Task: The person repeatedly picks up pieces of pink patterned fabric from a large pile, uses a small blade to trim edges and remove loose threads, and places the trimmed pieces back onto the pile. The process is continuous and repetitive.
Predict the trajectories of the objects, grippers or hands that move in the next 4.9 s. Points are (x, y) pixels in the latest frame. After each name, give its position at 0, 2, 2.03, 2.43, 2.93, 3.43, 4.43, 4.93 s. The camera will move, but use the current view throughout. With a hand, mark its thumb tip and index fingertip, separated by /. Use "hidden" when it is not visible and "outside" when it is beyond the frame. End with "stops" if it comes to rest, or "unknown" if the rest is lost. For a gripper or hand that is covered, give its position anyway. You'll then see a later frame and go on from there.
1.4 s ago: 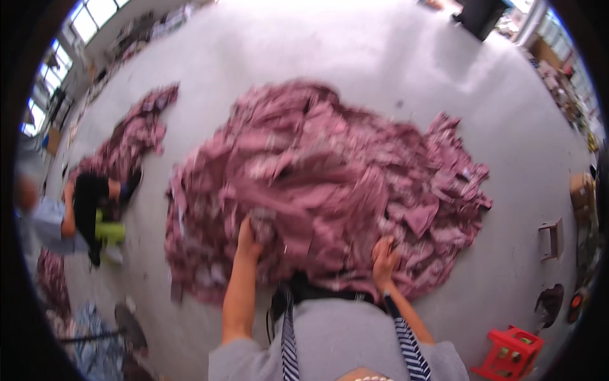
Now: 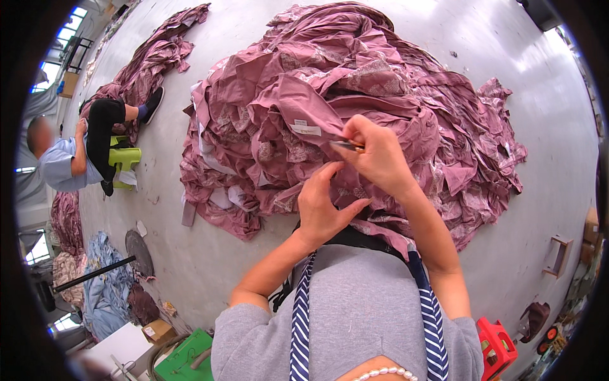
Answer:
small black thread snips: (349, 145) (367, 178) (366, 176) (359, 165) (365, 181) (356, 177) (361, 140) (359, 153)
pink patterned fabric with lavender lining: (343, 143) (342, 152) (342, 152) (336, 148) (337, 149) (336, 147) (353, 145) (347, 168)
left hand: (362, 196)/(340, 163) (307, 159)/(321, 157) (308, 160)/(321, 159) (304, 164)/(314, 156) (296, 159)/(309, 152) (300, 162)/(311, 151) (376, 212)/(381, 199) (289, 166)/(305, 162)
right hand: (338, 149)/(349, 139) (360, 187)/(369, 178) (359, 186)/(369, 174) (341, 167)/(348, 163) (362, 183)/(371, 177) (350, 180)/(359, 174) (352, 150)/(353, 134) (340, 242)/(325, 236)

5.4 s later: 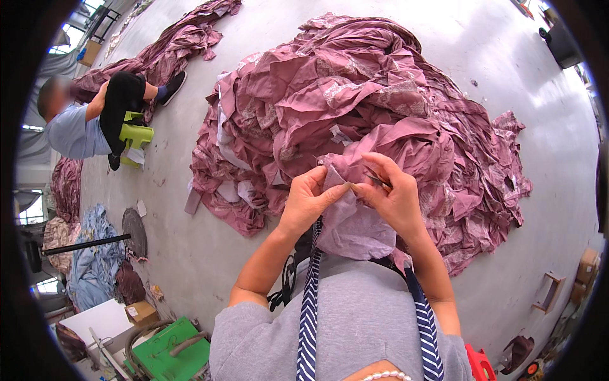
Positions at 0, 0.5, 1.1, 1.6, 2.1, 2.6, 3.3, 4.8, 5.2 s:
small black thread snips: (377, 179) (390, 168) (386, 180) (381, 180) (394, 177) (378, 177) (477, 191) (463, 241) (401, 248)
pink patterned fabric with lavender lining: (366, 181) (371, 177) (378, 174) (381, 170) (381, 169) (385, 162) (364, 166) (423, 184) (397, 174)
left hand: (346, 188)/(347, 172) (351, 188)/(354, 176) (352, 185)/(355, 173) (355, 188)/(358, 175) (358, 190)/(361, 181) (361, 193)/(365, 180) (264, 132)/(260, 123) (386, 207)/(392, 196) (394, 175)/(404, 170)
right hand: (357, 187)/(363, 165) (373, 165)/(379, 162) (380, 183)/(387, 178) (374, 186)/(386, 175) (385, 183)/(395, 174) (375, 185)/(388, 173) (475, 191)/(475, 187) (455, 231)/(459, 237) (408, 238)/(414, 235)

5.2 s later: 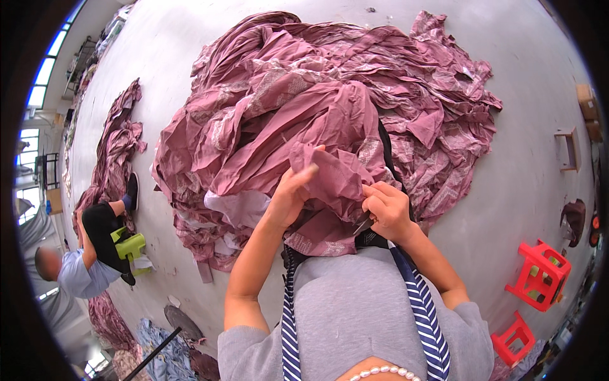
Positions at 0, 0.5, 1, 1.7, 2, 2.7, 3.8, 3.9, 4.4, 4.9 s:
small black thread snips: (364, 224) (387, 182) (360, 172) (354, 177) (363, 171) (357, 153) (364, 143) (369, 145) (362, 157) (351, 157)
pink patterned fabric with lavender lining: (314, 162) (308, 163) (309, 151) (308, 150) (308, 151) (314, 150) (312, 155) (314, 154) (319, 151) (319, 150)
left hand: (307, 167)/(323, 151) (319, 184)/(330, 176) (328, 190)/(328, 178) (329, 190)/(328, 179) (327, 189)/(330, 178) (317, 164)/(299, 144) (300, 152)/(309, 151) (303, 149)/(308, 150) (308, 148)/(311, 153) (310, 150)/(318, 150)
right hand: (368, 210)/(368, 206) (365, 183)/(377, 165) (358, 180)/(370, 168) (353, 184)/(365, 171) (361, 173)/(370, 164) (334, 159)/(340, 153) (353, 148)/(360, 137) (360, 155)/(371, 140) (358, 165)/(369, 149) (349, 166)/(360, 150)

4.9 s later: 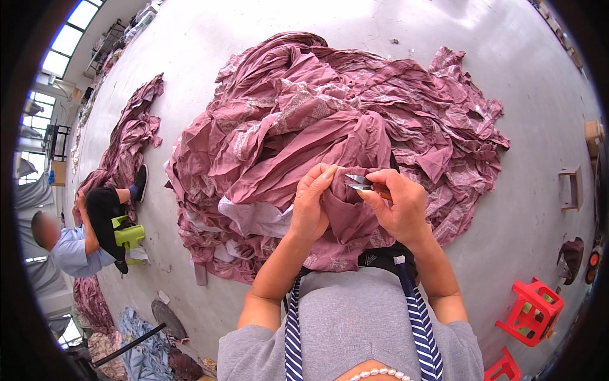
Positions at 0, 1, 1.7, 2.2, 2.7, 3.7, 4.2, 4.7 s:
small black thread snips: (364, 184) (407, 145) (423, 176) (448, 182) (465, 187) (428, 182) (377, 176) (363, 191)
pink patterned fabric with lavender lining: (335, 173) (329, 179) (348, 174) (342, 169) (339, 172) (331, 164) hidden hidden
pink patterned fabric with white label: hidden hidden hidden (431, 151) (442, 161) (496, 231) (327, 168) (311, 167)
left hand: (328, 173)/(336, 173) (275, 155)/(265, 145) (327, 185)/(326, 175) (307, 183)/(305, 176) (307, 177)/(303, 171) (420, 171)/(424, 164) (246, 189)/(245, 174) (262, 215)/(262, 189)
right hand: (361, 191)/(373, 178) (398, 146)/(398, 147) (419, 171)/(412, 182) (421, 157)/(426, 159) (459, 185)/(458, 186) (524, 314)/(545, 283) (356, 202)/(346, 181) (289, 243)/(267, 219)

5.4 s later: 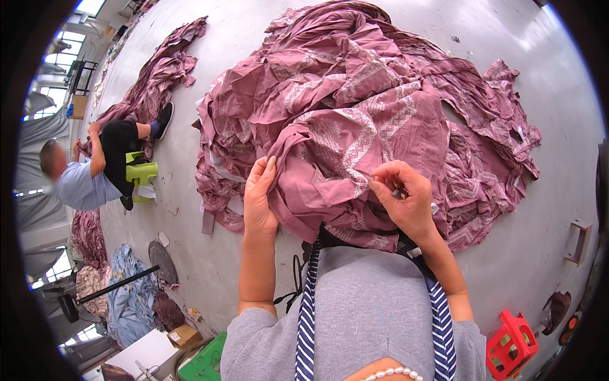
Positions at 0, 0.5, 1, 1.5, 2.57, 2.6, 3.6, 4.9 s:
small black thread snips: (397, 190) (355, 200) (313, 210) (326, 210) (331, 172) (331, 172) (365, 145) (361, 155)
pink patterned fabric with white label: (357, 157) (360, 156) (357, 151) (359, 147) (364, 141) (363, 141) (363, 147) (366, 146)
left hand: (270, 163)/(269, 158) (278, 176)/(285, 160) (310, 186)/(300, 162) (304, 185)/(302, 165) (307, 173)/(310, 158) (308, 172)/(310, 158) (307, 179)/(317, 171) (318, 179)/(321, 170)
right hand: (372, 183)/(376, 174) (326, 174)/(327, 172) (325, 198)/(322, 182) (329, 200)/(319, 175) (329, 183)/(342, 167) (330, 182)/(343, 167) (340, 152)/(341, 154) (345, 166)/(357, 149)

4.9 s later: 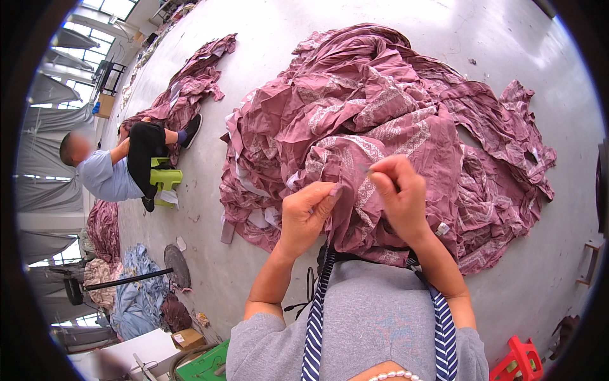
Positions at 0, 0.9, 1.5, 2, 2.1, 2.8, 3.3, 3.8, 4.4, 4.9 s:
small black thread snips: (375, 174) (395, 166) (385, 157) (475, 173) (484, 186) (464, 231) (444, 236) (451, 215) (437, 252) hidden
pink patterned fabric with white label: (381, 167) (379, 173) (380, 179) (367, 174) (368, 167) (417, 181) (394, 178) (388, 172) (413, 172) (406, 173)
left hand: (336, 194)/(339, 186) (328, 178)/(336, 168) (336, 189)/(342, 186) (223, 103)/(230, 94) (196, 106)/(197, 98) (389, 205)/(398, 195) (318, 137)/(317, 132) (312, 129)/(320, 109) (390, 225)/(413, 213) (352, 214)/(362, 206)
right hand: (360, 183)/(372, 169) (370, 172)/(373, 173) (365, 160)/(367, 162) (465, 171)/(461, 167) (473, 183)/(469, 178) (455, 232)/(462, 222) (437, 234)/(441, 231) (436, 216)/(435, 219) (415, 256)/(419, 256) (456, 220)/(454, 230)

